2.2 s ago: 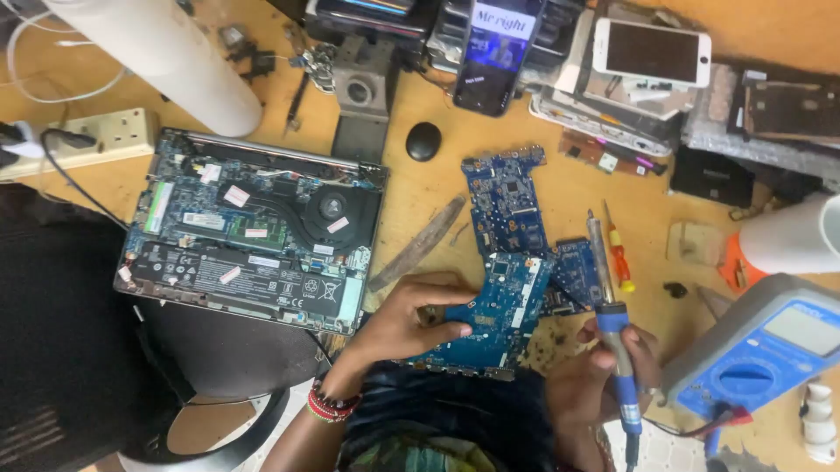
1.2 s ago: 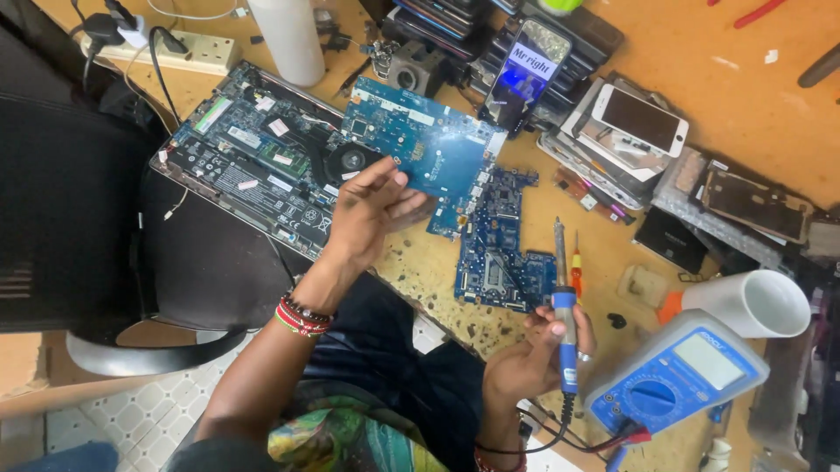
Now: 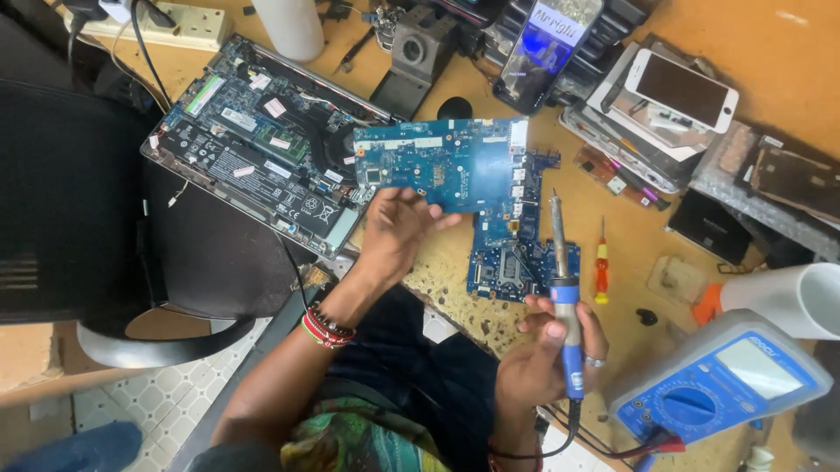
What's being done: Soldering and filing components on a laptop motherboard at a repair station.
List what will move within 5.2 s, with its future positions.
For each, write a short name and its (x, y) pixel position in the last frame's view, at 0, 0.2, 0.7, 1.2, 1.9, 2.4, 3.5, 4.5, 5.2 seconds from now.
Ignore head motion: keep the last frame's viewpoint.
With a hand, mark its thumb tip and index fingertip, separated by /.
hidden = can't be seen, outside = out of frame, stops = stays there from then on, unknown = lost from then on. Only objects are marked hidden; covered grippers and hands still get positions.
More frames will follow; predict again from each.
teal-blue laptop motherboard: (449, 165) (437, 166) (444, 173) (446, 174) (449, 176) stops
blue-handled soldering iron: (564, 294) (541, 295) (489, 297) (512, 332) (517, 331) (501, 312) (489, 300) stops
left hand: (429, 216)/(412, 201) (434, 220)/(402, 243) (432, 222)/(416, 235) (436, 221)/(391, 238) (436, 226)/(390, 240) (439, 225)/(390, 236) (441, 229)/(399, 241) stops
right hand: (557, 322)/(579, 307) (526, 324)/(550, 316) (482, 318)/(505, 311) (525, 345)/(512, 339) (531, 345)/(505, 333) (494, 324)/(515, 321) (481, 319)/(505, 309) stops

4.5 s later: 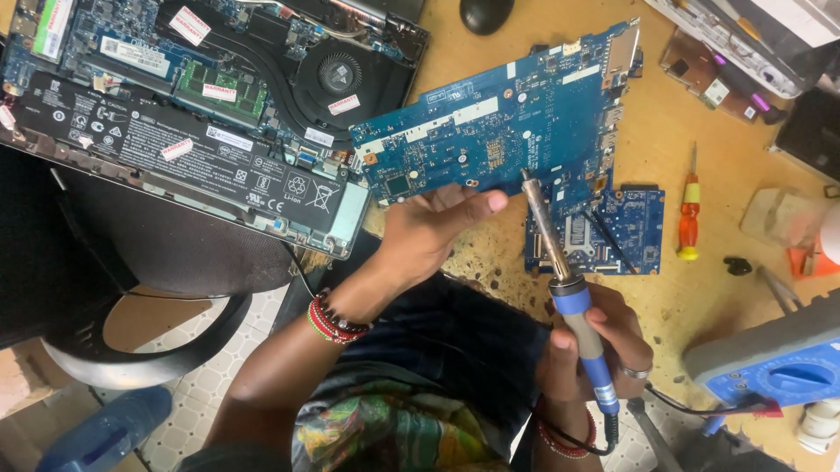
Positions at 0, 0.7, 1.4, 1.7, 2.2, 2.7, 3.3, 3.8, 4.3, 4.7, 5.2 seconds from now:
blue-handled soldering iron: (571, 298) (571, 297) (572, 299) (571, 298) (570, 300) (570, 298) (574, 300) (573, 301) (573, 300) (632, 317) (579, 304)
right hand: (562, 326)/(597, 314) (563, 329)/(596, 311) (564, 327)/(594, 309) (564, 325)/(592, 310) (567, 321)/(595, 310) (566, 317)/(596, 306) (566, 332)/(598, 319) (566, 330)/(600, 319) (567, 332)/(599, 320) (616, 352)/(655, 345) (570, 337)/(604, 323)

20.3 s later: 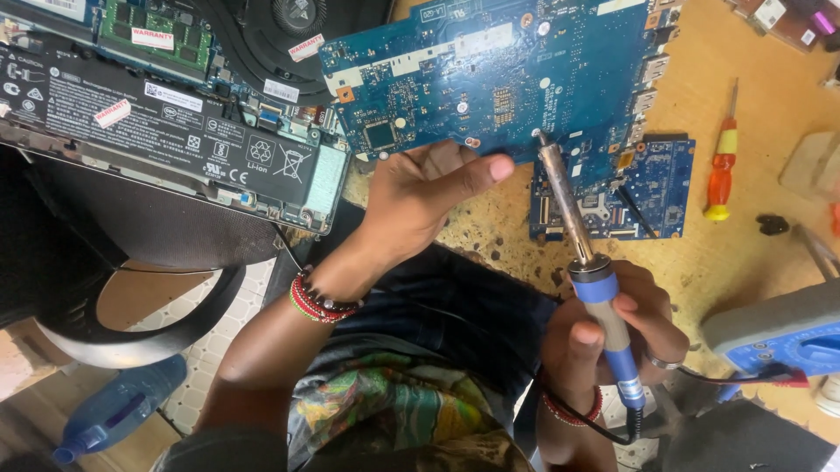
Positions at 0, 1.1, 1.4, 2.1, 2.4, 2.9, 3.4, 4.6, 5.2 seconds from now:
teal-blue laptop motherboard: (518, 75) (517, 75) (518, 74) (519, 75) (518, 75) (519, 76) (518, 75) (520, 76) (531, 87)
blue-handled soldering iron: (595, 283) (591, 281) (594, 281) (594, 282) (594, 281) (604, 286) (592, 283) (593, 282) (628, 293)
right hand: (588, 322)/(620, 306) (587, 323)/(620, 304) (588, 317)/(623, 299) (589, 321)/(621, 310) (588, 322)/(624, 307) (597, 323)/(631, 309) (589, 324)/(621, 306) (589, 323)/(621, 308) (616, 330)/(651, 321)

